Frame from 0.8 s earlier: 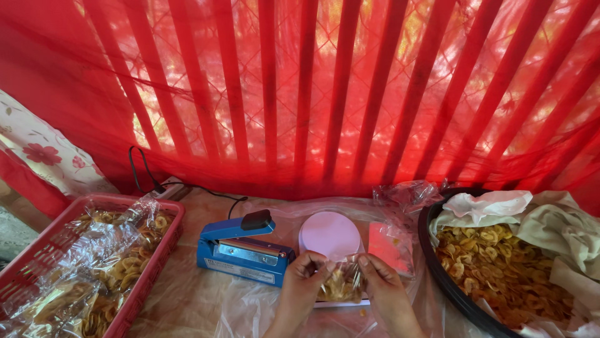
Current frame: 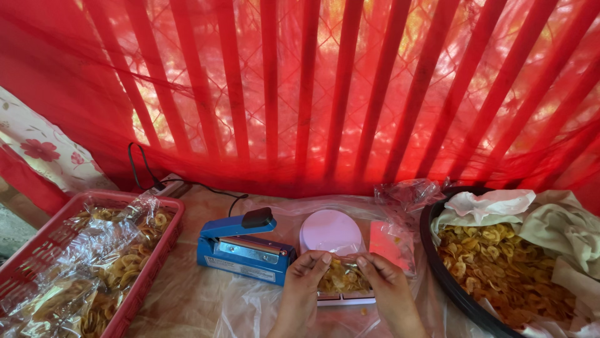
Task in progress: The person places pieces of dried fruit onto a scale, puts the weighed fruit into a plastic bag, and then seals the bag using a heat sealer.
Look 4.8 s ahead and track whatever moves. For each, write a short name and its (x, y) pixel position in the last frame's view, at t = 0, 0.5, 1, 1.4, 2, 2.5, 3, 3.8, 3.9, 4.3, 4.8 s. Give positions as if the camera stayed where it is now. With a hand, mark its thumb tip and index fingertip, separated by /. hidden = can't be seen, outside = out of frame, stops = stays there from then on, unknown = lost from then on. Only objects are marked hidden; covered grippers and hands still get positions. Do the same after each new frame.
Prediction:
small clear bag of banana chips: (343, 275) (341, 270) (340, 273) (346, 276) (346, 250) (342, 245) (345, 259) (340, 257) (340, 256) (343, 250) (344, 252)
left hand: (326, 257)/(332, 257) (329, 259)/(337, 256) (329, 260)/(336, 256) (331, 260)/(341, 256) (338, 235)/(346, 227) (334, 230)/(341, 220) (339, 237)/(348, 234) (326, 232)/(336, 227) (326, 232)/(336, 228) (326, 234)/(335, 232) (328, 237)/(336, 241)
right hand: (362, 261)/(353, 258) (366, 258)/(363, 238) (374, 270)/(359, 260) (382, 270)/(363, 260) (356, 239)/(353, 233) (355, 239)/(356, 235) (358, 253)/(357, 246) (361, 251)/(360, 246) (364, 246)/(365, 239) (362, 239)/(360, 230) (367, 239)/(363, 229)

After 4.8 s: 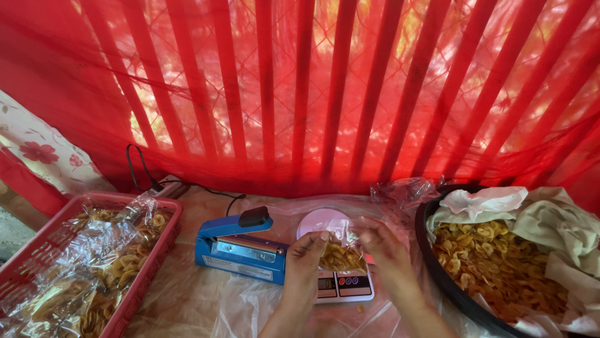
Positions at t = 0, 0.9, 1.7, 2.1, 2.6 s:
small clear bag of banana chips: (340, 251) (336, 248) (329, 250) (317, 213) (244, 251)
left hand: (324, 236)/(332, 239) (316, 227)/(331, 231) (307, 232)/(321, 235) (279, 257)/(289, 247) (230, 271)/(228, 255)
right hand: (363, 237)/(359, 227) (361, 227)/(351, 225) (344, 228)/(337, 225) (325, 199)/(318, 197) (257, 256)/(241, 246)

